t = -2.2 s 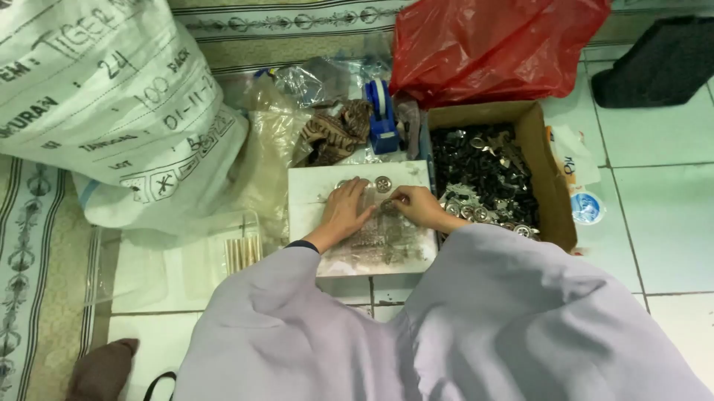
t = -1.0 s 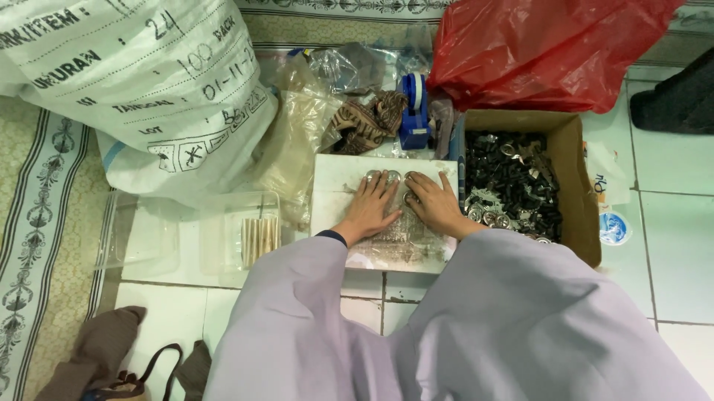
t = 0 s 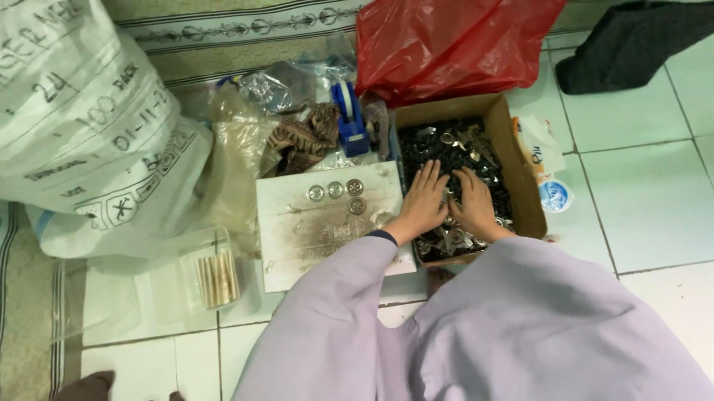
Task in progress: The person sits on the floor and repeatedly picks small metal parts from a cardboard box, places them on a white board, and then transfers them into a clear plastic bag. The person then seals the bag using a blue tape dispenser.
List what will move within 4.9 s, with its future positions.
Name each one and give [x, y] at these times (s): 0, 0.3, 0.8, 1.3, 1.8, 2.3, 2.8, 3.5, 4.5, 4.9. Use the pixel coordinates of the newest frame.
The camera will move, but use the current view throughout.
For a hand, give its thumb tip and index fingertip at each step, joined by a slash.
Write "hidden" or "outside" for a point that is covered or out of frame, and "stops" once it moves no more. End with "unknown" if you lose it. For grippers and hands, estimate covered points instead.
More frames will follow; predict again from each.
round silver metal wheel: hidden hidden hidden [460, 210] [463, 205] [462, 203] [437, 177] [347, 206] [340, 204] [340, 204]
left hand: [446, 204]/[447, 176] [451, 232]/[450, 202] [440, 229]/[440, 206] [444, 212]/[443, 208] [458, 205]/[450, 198] [455, 203]/[453, 194] [435, 179]/[434, 173] [346, 207]/[349, 194] [346, 203]/[345, 182] [417, 196]/[419, 173]
right hand: [449, 198]/[455, 170] [459, 231]/[460, 193] [469, 236]/[465, 213] [466, 221]/[464, 217] [466, 203]/[465, 202] [466, 200]/[465, 200] [444, 175]/[442, 176] [369, 218]/[360, 193] [369, 219]/[355, 193] [432, 188]/[434, 164]

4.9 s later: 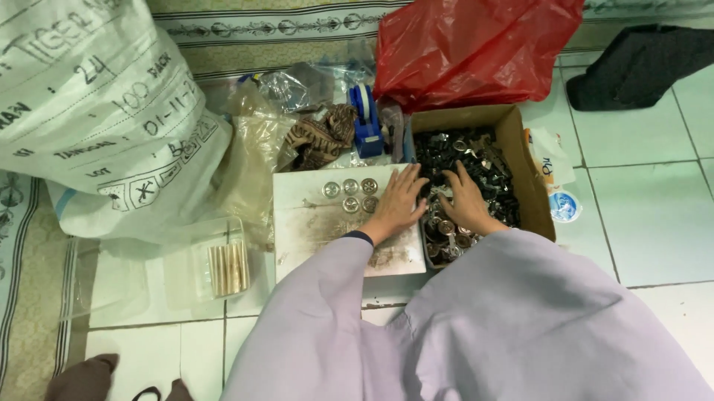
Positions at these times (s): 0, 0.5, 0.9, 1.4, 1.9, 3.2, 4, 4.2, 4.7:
round silver metal wheel: hidden hidden hidden hidden [466, 206] [332, 206] stops
left hand: [426, 201]/[429, 179] [444, 246]/[455, 209] [441, 235]/[448, 216] [451, 225]/[450, 218] [461, 204]/[459, 203] [333, 202]/[333, 188] [338, 204]/[339, 187] [338, 201]/[339, 182] [412, 192]/[416, 168]
right hand: [441, 195]/[444, 171] [454, 252]/[451, 223] [462, 245]/[455, 227] [461, 229]/[461, 224] [465, 210]/[469, 208] [361, 219]/[354, 198] [361, 226]/[350, 199] [362, 220]/[352, 191] [429, 187]/[439, 162]

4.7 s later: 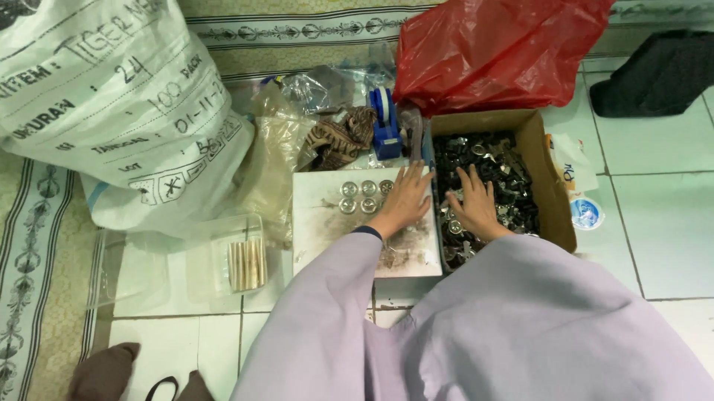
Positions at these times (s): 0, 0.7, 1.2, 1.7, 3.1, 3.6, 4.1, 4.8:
round silver metal wheel: hidden hidden hidden [470, 208] [481, 210] [411, 211] [391, 218] hidden
left hand: [429, 197]/[434, 172] [458, 251]/[463, 228] [455, 243]/[464, 231] [471, 212]/[471, 207] [484, 205]/[479, 202] [414, 216]/[412, 209] [365, 219]/[361, 193] [373, 205]/[367, 182]
right hand: [447, 192]/[457, 167] [479, 250]/[478, 229] [491, 243]/[489, 222] [493, 225]/[489, 218] [488, 206]/[486, 211] [415, 215]/[415, 211] [393, 217]/[396, 214] [388, 218]/[383, 189]

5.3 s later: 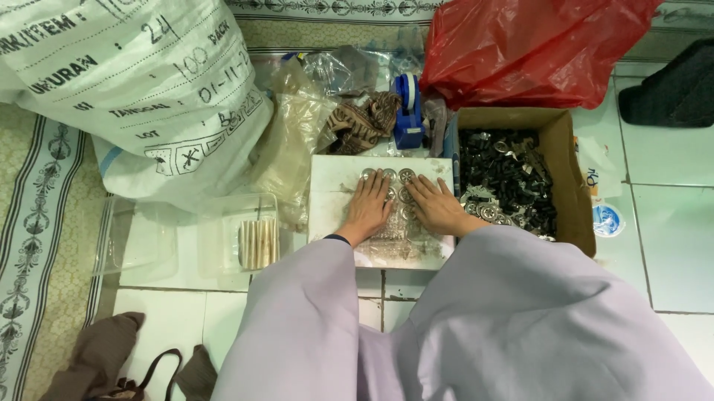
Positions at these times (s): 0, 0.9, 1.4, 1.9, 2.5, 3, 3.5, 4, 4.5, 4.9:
round silver metal wheel: hidden hidden hidden hidden [502, 205] [499, 200] [498, 208] [452, 179] [392, 194] [391, 198]
left hand: [393, 200]/[389, 175] [484, 226]/[489, 195] [466, 233]/[475, 215] [483, 222]/[482, 218] [500, 195]/[493, 198] [497, 194]/[492, 197] [490, 217]/[492, 205] [443, 174]/[445, 172] [385, 194]/[390, 187] [394, 199]/[396, 175]
right hand: [413, 207]/[405, 183] [489, 217]/[500, 187] [491, 247]/[488, 221] [491, 229]/[493, 217] [507, 203]/[504, 196] [499, 202]/[506, 191] [513, 197]/[516, 196] [462, 175]/[462, 163] [404, 206]/[397, 187] [410, 210]/[399, 188]

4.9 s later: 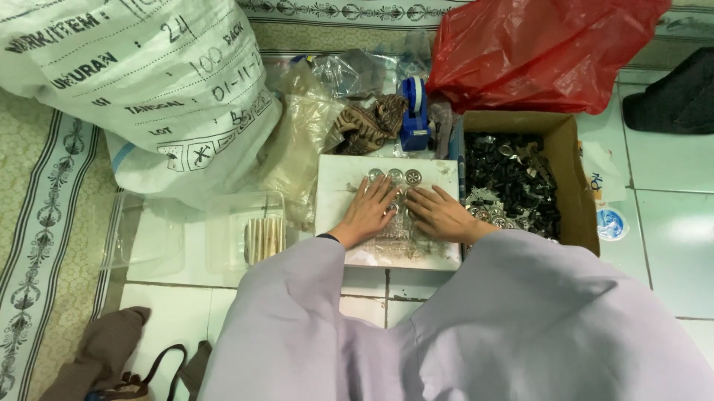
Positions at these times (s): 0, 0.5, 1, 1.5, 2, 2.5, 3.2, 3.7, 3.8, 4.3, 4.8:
round silver metal wheel: hidden hidden hidden hidden hidden [491, 232] [499, 198] [434, 198] [416, 198] [370, 214] hidden
left hand: [397, 211]/[399, 187] [395, 212]/[396, 187] [429, 200]/[427, 173] [494, 228]/[500, 204] [476, 231]/[477, 216] [484, 226]/[481, 221] [508, 206]/[503, 187] [429, 202]/[434, 197] [407, 206]/[410, 199] [375, 233]/[374, 222] [372, 212]/[370, 192]
right hand: [413, 222]/[402, 200] [412, 233]/[402, 202] [442, 207]/[440, 178] [498, 238]/[500, 207] [489, 245]/[488, 223] [497, 242]/[498, 225] [503, 200]/[503, 195] [444, 206]/[437, 193] [429, 218]/[423, 193] [404, 230]/[390, 205] [398, 234]/[386, 213]

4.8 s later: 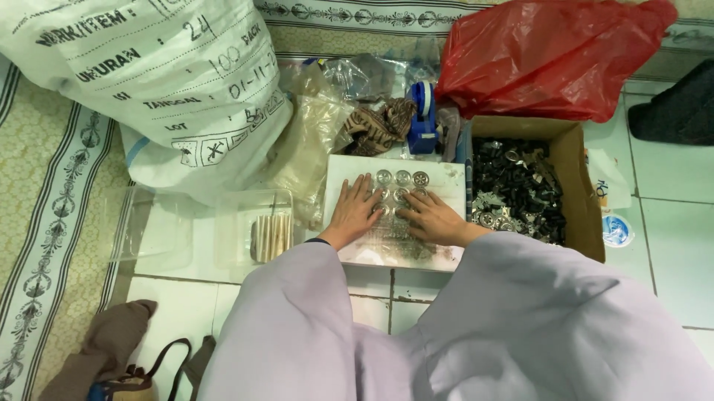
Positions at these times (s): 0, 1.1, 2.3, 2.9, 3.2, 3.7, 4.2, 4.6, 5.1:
round silver metal wheel: hidden hidden hidden [509, 203] [504, 193] [499, 201] [479, 189] [446, 185] [441, 183]
left hand: [383, 210]/[382, 190] [492, 217]/[506, 188] [479, 233]/[478, 233] [505, 209]/[502, 201] [502, 199]/[490, 195] [495, 201]/[487, 197] [482, 191]/[477, 188] [406, 191]/[406, 164] [401, 200]/[392, 173]
right hand: [408, 232]/[397, 211] [499, 240]/[501, 207] [491, 241]/[492, 235] [517, 204]/[513, 200] [510, 197]/[518, 187] [513, 211]/[517, 202] [484, 192]/[482, 186] [450, 182]/[451, 183] [445, 190]/[442, 185]

